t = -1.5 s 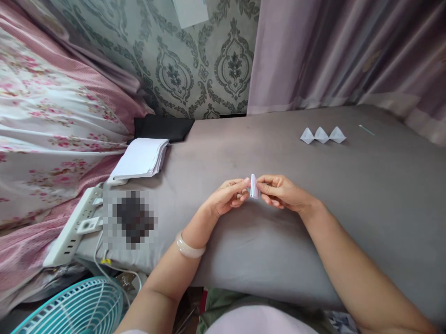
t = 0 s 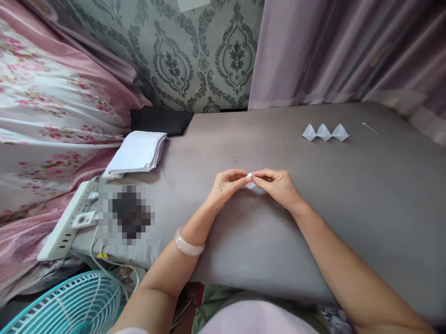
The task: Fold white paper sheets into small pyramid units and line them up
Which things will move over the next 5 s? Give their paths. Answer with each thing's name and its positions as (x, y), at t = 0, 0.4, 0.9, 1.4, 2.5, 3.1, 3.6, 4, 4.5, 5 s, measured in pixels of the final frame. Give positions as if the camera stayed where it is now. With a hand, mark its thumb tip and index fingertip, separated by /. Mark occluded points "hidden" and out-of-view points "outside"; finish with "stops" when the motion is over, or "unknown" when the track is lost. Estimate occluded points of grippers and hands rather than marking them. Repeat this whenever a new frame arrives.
small folded white paper unit: (250, 181) (246, 186) (249, 183) (247, 182) (247, 184) (246, 183) (244, 183) (246, 183) (247, 184) (247, 190)
left hand: (253, 179)/(250, 177) (249, 178)/(246, 180) (249, 179)/(246, 181) (245, 181)/(245, 178) (243, 181)/(245, 181) (238, 187)/(244, 188) (229, 188)/(241, 180) (241, 197)/(240, 199) (245, 180)/(240, 184) (247, 186)/(244, 184)
right hand: (250, 178)/(248, 177) (248, 180)/(246, 184) (247, 182)/(248, 184) (249, 183)/(247, 175) (248, 180)/(247, 180) (252, 184)/(247, 186) (260, 194)/(246, 186) (261, 197)/(246, 185) (260, 175)/(253, 174) (249, 187)/(247, 184)

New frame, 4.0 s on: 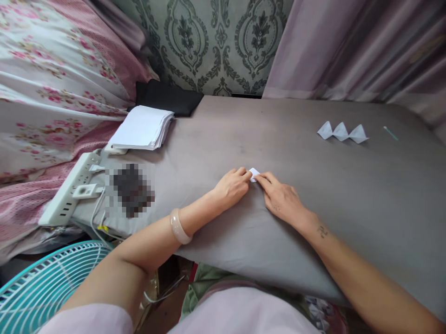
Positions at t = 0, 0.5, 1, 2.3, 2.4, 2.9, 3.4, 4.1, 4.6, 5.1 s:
left hand: (247, 188)/(244, 189) (252, 171)/(247, 175) (255, 177)/(251, 175) (258, 173)/(257, 173) (257, 171)/(255, 172) (255, 175)/(251, 178) (254, 172)/(254, 176) (254, 171)/(252, 174) (252, 172)/(252, 174) (251, 173)/(250, 174)
right hand: (268, 191)/(253, 177) (269, 168)/(262, 166) (257, 179)/(254, 176) (264, 173)/(259, 174) (265, 171)/(259, 172) (261, 176)/(256, 176) (261, 173)/(257, 176) (258, 172)/(261, 175) (259, 173)/(263, 176) (262, 174)/(267, 173)

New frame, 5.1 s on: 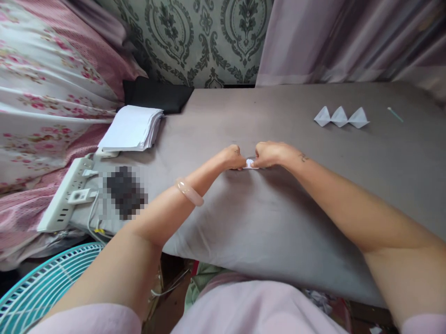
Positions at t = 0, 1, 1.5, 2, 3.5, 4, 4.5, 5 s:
small folded white paper unit: (250, 164) (252, 166) (255, 170) (255, 173) (254, 172) (251, 171) stops
left hand: (243, 167)/(242, 168) (249, 168)/(246, 168) (256, 172)/(243, 171) (256, 174)/(246, 185) (254, 169)/(255, 170) (244, 167)/(246, 167) (236, 169)/(244, 169) (235, 170)/(243, 171)
right hand: (254, 168)/(260, 166) (254, 167)/(257, 165) (251, 173)/(257, 177) (253, 172)/(259, 183) (256, 171)/(254, 172) (259, 170)/(260, 169) (264, 172)/(262, 168) (266, 172)/(254, 170)

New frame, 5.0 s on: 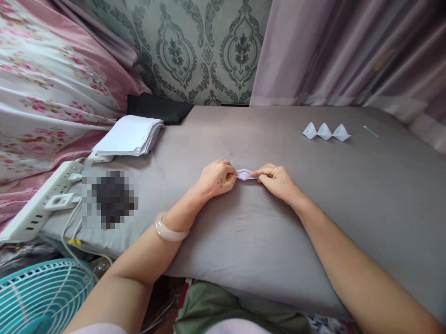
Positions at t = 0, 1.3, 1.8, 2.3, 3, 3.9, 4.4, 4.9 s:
small folded white paper unit: (245, 174) (247, 180) (246, 161) (239, 166) (247, 178) stops
left hand: (232, 175)/(239, 177) (245, 177)/(241, 176) (241, 159)/(238, 157) (237, 167)/(240, 164) (246, 173)/(245, 181) (248, 176)/(250, 175) (244, 169)/(243, 177) (243, 171)/(248, 169)
right hand: (261, 178)/(250, 176) (254, 181)/(252, 186) (251, 171)/(247, 170) (240, 182)/(239, 178) (251, 177)/(247, 179) (250, 175)/(247, 179) (247, 171)/(244, 176) (245, 174)/(243, 177)

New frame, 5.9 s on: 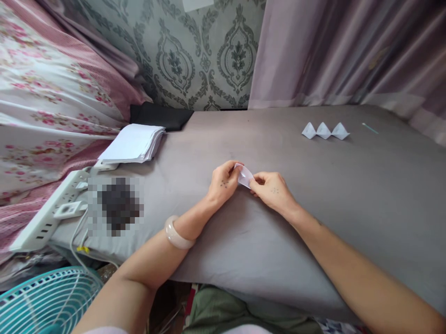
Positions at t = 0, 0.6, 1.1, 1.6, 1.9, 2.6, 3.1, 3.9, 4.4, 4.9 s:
small folded white paper unit: (245, 176) (237, 172) (235, 175) (241, 160) (288, 138) (294, 131) stops
left hand: (241, 168)/(244, 168) (236, 165)/(237, 169) (235, 167)/(234, 169) (231, 152)/(233, 158) (234, 159)/(234, 162) (236, 160)/(234, 163) (241, 169)/(239, 173) (234, 171)/(234, 171) (214, 182)/(217, 182) (139, 154)/(142, 152)
right hand: (250, 181)/(246, 183) (244, 184)/(239, 186) (244, 184)/(240, 189) (250, 170)/(244, 172) (292, 146)/(285, 146) (296, 139)/(292, 136) (276, 170)/(269, 165) stops

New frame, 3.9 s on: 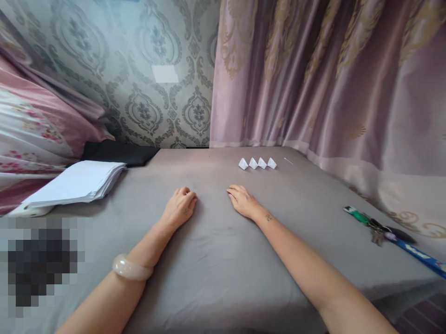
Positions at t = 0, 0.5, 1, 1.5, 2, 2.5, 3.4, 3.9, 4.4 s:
white paper sheet: (77, 181) (77, 181) (77, 181) (77, 181) (79, 175) (87, 140) (173, 179) (191, 198) (206, 201)
left hand: (193, 198)/(195, 198) (173, 211)/(177, 210) (88, 189)/(91, 187) (81, 194)/(79, 190) (78, 194)/(79, 190) (53, 144)/(55, 146) (152, 175)/(151, 170) (203, 219)/(208, 218) (209, 230)/(201, 202)
right hand: (230, 195)/(224, 192) (228, 194)/(225, 191) (229, 194)/(225, 190) (229, 194)/(226, 190) (228, 194)/(226, 189) (228, 193)/(225, 190) (224, 196)/(216, 182) (220, 207)/(209, 195) (220, 213)/(216, 215)

